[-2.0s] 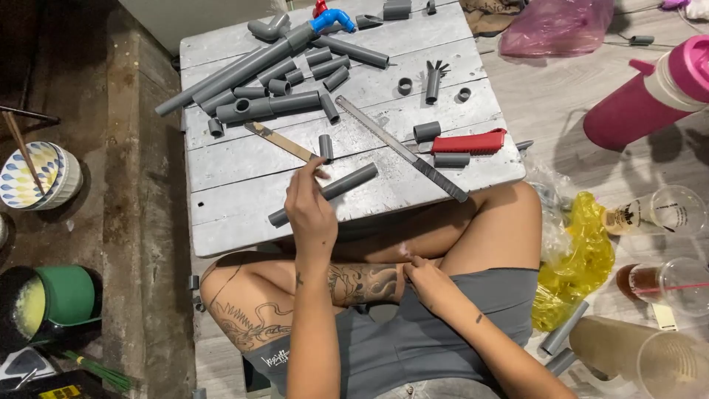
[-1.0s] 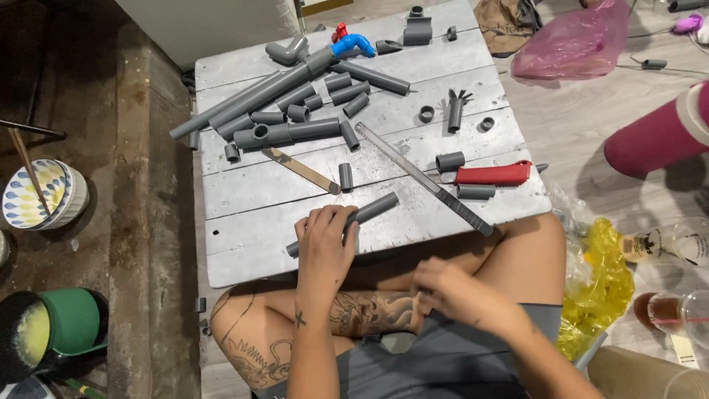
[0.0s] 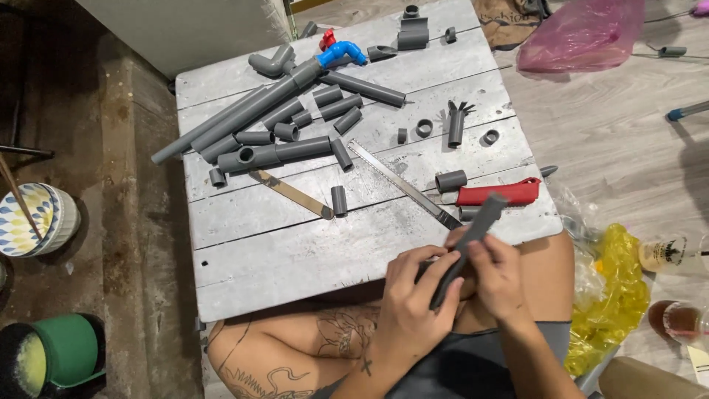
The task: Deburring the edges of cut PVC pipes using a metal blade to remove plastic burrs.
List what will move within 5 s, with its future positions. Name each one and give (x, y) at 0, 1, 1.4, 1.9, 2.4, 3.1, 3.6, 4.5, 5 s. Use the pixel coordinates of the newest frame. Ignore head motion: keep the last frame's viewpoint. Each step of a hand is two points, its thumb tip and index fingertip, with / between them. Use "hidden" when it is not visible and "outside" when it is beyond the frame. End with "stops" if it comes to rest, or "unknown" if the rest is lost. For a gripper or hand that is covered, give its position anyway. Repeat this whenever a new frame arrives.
gray PVC pipe length: (466, 249) (480, 258) (474, 259) (470, 261) (466, 263) (464, 265) (463, 268) (455, 271) (446, 273)
left hand: (457, 284)/(455, 255) (422, 238)/(384, 202) (445, 239)/(407, 198) (414, 227)/(365, 197) (438, 226)/(390, 193) (434, 251)/(398, 208) (412, 259)/(381, 216) (348, 261)/(317, 226) (325, 273)/(295, 240)
right hand: (472, 248)/(455, 244) (482, 243)/(465, 255) (476, 245)/(460, 256) (471, 248)/(455, 257) (466, 250)/(452, 260) (465, 258)/(453, 260) (462, 260)/(450, 263) (453, 265)/(442, 270) (447, 267)/(435, 270)

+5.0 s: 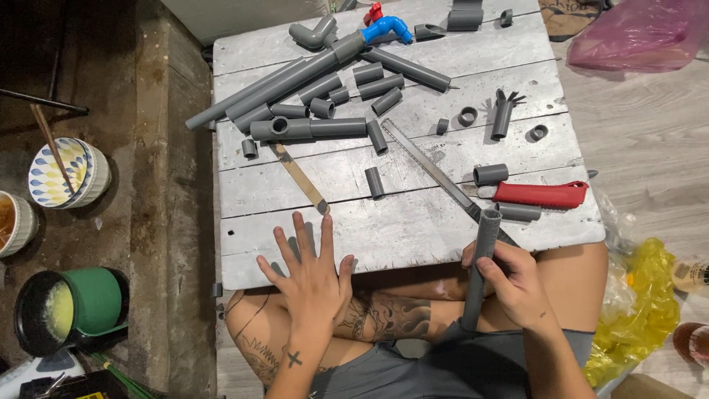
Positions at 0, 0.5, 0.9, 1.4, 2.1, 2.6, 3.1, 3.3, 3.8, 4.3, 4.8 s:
gray PVC pipe length: (480, 269) (472, 270) (466, 271) (467, 270) (463, 272) (463, 271) (462, 272) (462, 272) (464, 273) (468, 271) (459, 270)
left hand: (350, 255)/(323, 218) (334, 257)/(311, 222) (345, 261)/(327, 223) (313, 256)/(293, 222) (254, 246)/(249, 216) (238, 238)/(236, 229) (260, 251)/(240, 220) (222, 249)/(203, 231) (203, 253)/(199, 249) (222, 261)/(224, 246) (214, 256)/(216, 242)
right hand: (481, 263)/(467, 265) (472, 263)/(459, 265) (465, 263)/(453, 266) (469, 262)/(455, 264) (463, 265)/(452, 269) (462, 264)/(451, 268) (462, 263)/(451, 267) (461, 262)/(450, 267) (464, 264)/(451, 267) (468, 264)/(455, 267) (459, 255)/(446, 263)

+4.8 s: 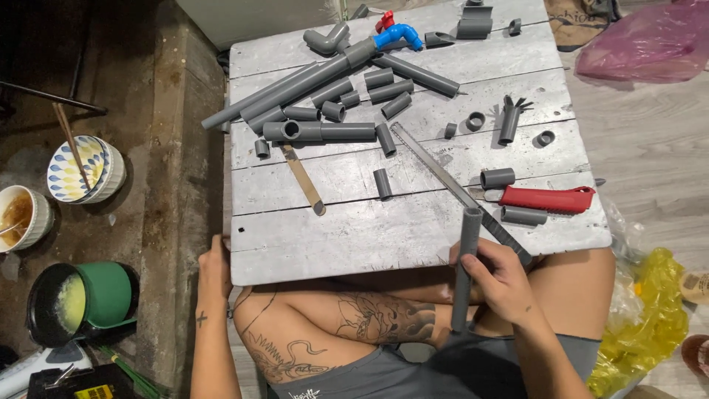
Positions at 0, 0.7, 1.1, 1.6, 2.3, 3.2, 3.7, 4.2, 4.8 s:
gray PVC pipe length: (465, 270) (438, 261) (419, 272) (390, 257) (389, 250) (383, 261) (358, 265) (272, 257) (243, 253)
flat tan file with dark tips: (304, 178) (304, 178) (304, 178) (304, 178) (304, 178) (304, 178) (304, 178) (304, 178) (322, 201)
left hand: (223, 255)/(226, 241) (195, 253)/(193, 230) (247, 237)/(223, 216) (371, 243)/(376, 218) (316, 214)/(301, 171) (175, 221)/(189, 212) (217, 236)/(219, 239) (260, 246)/(269, 228) (281, 240)/(278, 217)
right hand: (465, 256)/(452, 264) (436, 249)/(427, 259) (411, 272)/(408, 271) (388, 273)/(391, 267) (388, 264)/(387, 265) (383, 280)/(388, 285) (359, 286)/(365, 290) (284, 267)/(290, 255) (350, 221)/(328, 193)

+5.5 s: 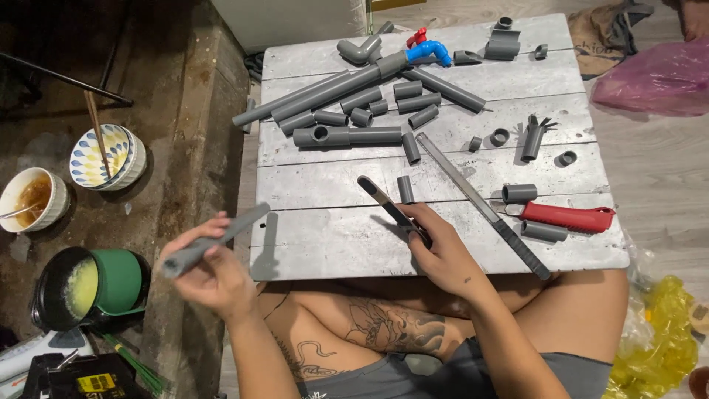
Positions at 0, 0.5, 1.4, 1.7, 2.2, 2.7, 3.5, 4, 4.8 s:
gray PVC pipe length: (216, 239) (309, 220) (340, 214) (339, 213) (335, 212) (341, 211) (345, 215) (339, 215) (354, 215)
flat tan file with dark tips: (394, 212) (397, 222) (409, 225) (410, 218) (413, 221) (430, 226) (417, 225) (418, 234) (441, 225)
left hand: (206, 245)/(194, 232) (320, 211)/(324, 195) (386, 214)/(387, 193) (396, 210)/(391, 194) (384, 206)/(388, 192) (391, 208)/(392, 193) (391, 219)/(392, 199) (384, 215)/(389, 195) (404, 220)/(407, 202)
right hand: (416, 235)/(392, 207) (416, 244)/(390, 213) (413, 260)/(403, 207) (418, 248)/(404, 200) (419, 249)/(402, 205) (426, 242)/(418, 192) (417, 253)/(407, 203) (420, 261)/(405, 207) (446, 250)/(434, 194)

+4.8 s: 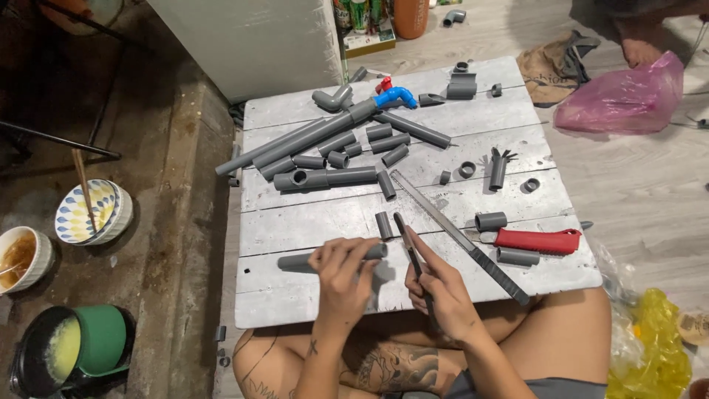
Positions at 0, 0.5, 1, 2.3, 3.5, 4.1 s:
gray PVC pipe length: (331, 257) (331, 258) (334, 260) (368, 283) (369, 296) (366, 295)
flat tan file with dark tips: (414, 260) (411, 288) (400, 279) (439, 306) (443, 325) (453, 312)
left hand: (380, 258)/(381, 241) (370, 264)/(376, 243) (382, 262)/(383, 244) (423, 287)/(424, 269) (429, 294)/(426, 283) (425, 291)/(422, 275)
right hand: (423, 284)/(407, 231) (421, 303)/(399, 248) (404, 308)/(393, 249) (442, 326)/(434, 276) (448, 331)/(431, 286) (456, 312)/(443, 263)

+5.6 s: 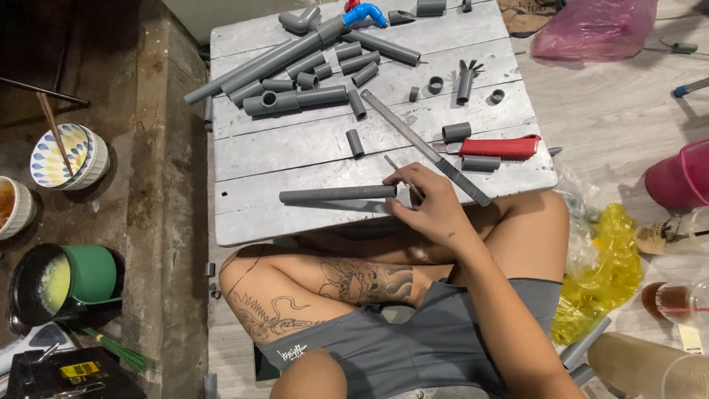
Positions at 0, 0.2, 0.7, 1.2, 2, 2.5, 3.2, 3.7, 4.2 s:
flat tan file with dark tips: (405, 181) (409, 192) (417, 196) (402, 196) (407, 185) (410, 186) (406, 184) (415, 178) (430, 208)
left hand: (338, 248)/(324, 258) (338, 253)/(323, 272) (370, 199)/(374, 176) (368, 196)/(376, 176) (365, 196)/(376, 175) (365, 198)/(377, 179) (370, 196)/(382, 184) (371, 200)/(380, 185) (382, 197)/(378, 183)
right hand: (390, 203)/(387, 184) (380, 205)/(380, 188) (378, 203)/(388, 190) (375, 197)/(383, 200) (390, 195)/(391, 193) (398, 196)/(399, 193) (397, 197)/(399, 201) (412, 193)/(416, 190) (428, 219)/(423, 181)

